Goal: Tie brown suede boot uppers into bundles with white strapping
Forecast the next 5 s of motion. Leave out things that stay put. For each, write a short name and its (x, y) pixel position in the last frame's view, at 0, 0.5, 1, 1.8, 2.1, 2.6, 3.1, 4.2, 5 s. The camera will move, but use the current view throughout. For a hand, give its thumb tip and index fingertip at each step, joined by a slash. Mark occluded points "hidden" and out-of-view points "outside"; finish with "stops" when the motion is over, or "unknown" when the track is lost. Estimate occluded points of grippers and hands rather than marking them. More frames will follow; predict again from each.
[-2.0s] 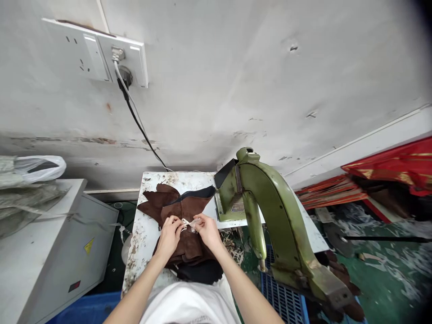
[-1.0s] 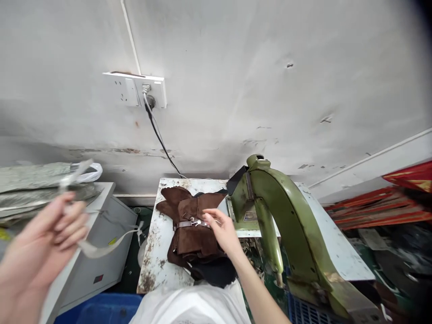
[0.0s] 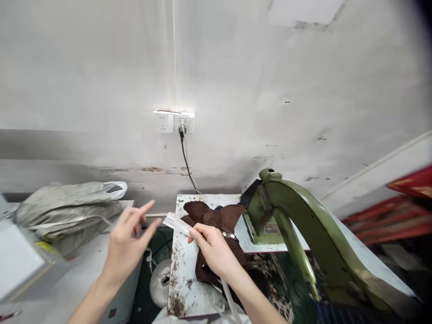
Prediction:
bundle of brown suede boot uppers: (219, 227) (219, 227) (219, 227) (219, 227) (219, 227) (219, 227) (219, 227) (219, 227) (224, 235)
white strapping strip: (188, 230) (207, 263) (228, 298) outside outside outside outside (247, 166) (220, 194)
left hand: (167, 226)/(165, 207) (202, 273)/(207, 276) outside/(238, 318) outside outside outside outside (202, 238)/(199, 239) (223, 229)/(212, 225)
right hand: (186, 229)/(187, 245) (211, 257)/(207, 268) outside outside outside outside outside (239, 166)/(245, 168) (230, 226)/(228, 226)

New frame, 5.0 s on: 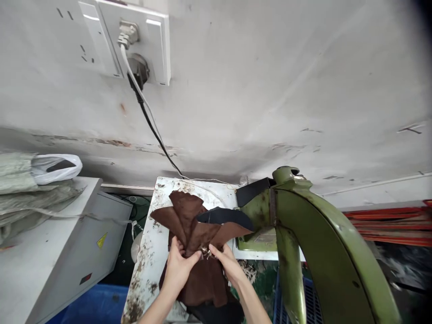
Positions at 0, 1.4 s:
bundle of brown suede boot uppers: (200, 252) (192, 249)
right hand: (211, 244)/(210, 235) (207, 249)/(206, 245)

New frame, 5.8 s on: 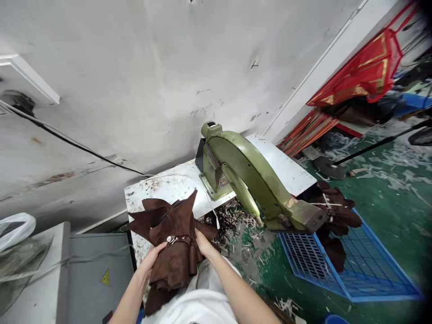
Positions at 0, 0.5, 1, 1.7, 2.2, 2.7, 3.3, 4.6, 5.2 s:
white strapping strip: (182, 178) (208, 204) (185, 189) (186, 172) (163, 181) (156, 190) (163, 189) (106, 200) (148, 179)
right hand: (188, 231)/(184, 228) (208, 217)/(203, 217) (194, 187)/(193, 188) (157, 153)/(158, 155) (132, 185)/(140, 184) (129, 209)/(136, 205) (133, 212)/(151, 207) (213, 143)/(221, 152) (201, 114)/(210, 120)

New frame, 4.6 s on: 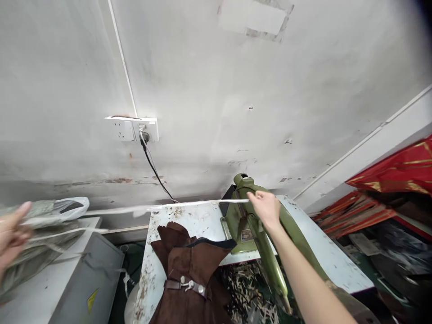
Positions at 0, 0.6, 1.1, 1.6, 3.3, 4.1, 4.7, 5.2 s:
bundle of brown suede boot uppers: (188, 279) (188, 279) (188, 279) (188, 279) (178, 245) (173, 248) stops
white strapping strip: (142, 210) (173, 204) (137, 248) (194, 199) (194, 199) (186, 217) (187, 221) (167, 205)
right hand: (249, 193)/(255, 203) (241, 168)/(247, 174) (246, 235)/(237, 235) (197, 264)/(200, 252) (187, 223)/(191, 215) (190, 225)/(194, 218) (214, 212)/(210, 216) (193, 209)/(188, 205)

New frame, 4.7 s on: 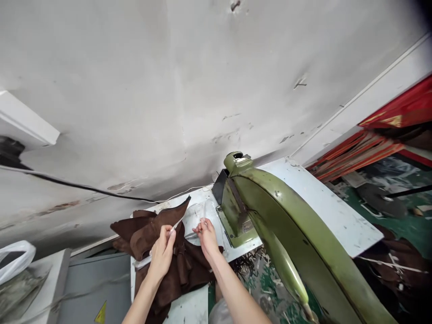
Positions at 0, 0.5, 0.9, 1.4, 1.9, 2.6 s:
white strapping strip: (175, 226) (143, 216) (166, 208) (174, 231) (176, 232) (164, 237)
left hand: (174, 231)/(174, 234) (182, 245)/(187, 246) (174, 242)/(178, 251) (162, 243)/(167, 242) (157, 260)/(166, 252) (118, 265)/(130, 262)
right hand: (203, 215)/(200, 219) (162, 244)/(155, 236) (185, 246)/(177, 234) (171, 258)/(164, 262) (152, 240)/(155, 244) (187, 236)/(188, 238)

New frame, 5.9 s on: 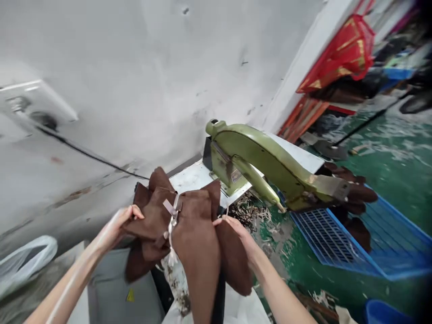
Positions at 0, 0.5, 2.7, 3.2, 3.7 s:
bundle of brown suede boot uppers: (188, 229) (186, 246) (193, 236) stops
white strapping strip: (173, 221) (171, 241) (184, 227) (186, 218) (188, 219)
left hand: (139, 208)/(143, 221) (139, 214)/(138, 229) (206, 233)/(207, 222) (194, 223)/(197, 230) (191, 228)/(194, 233)

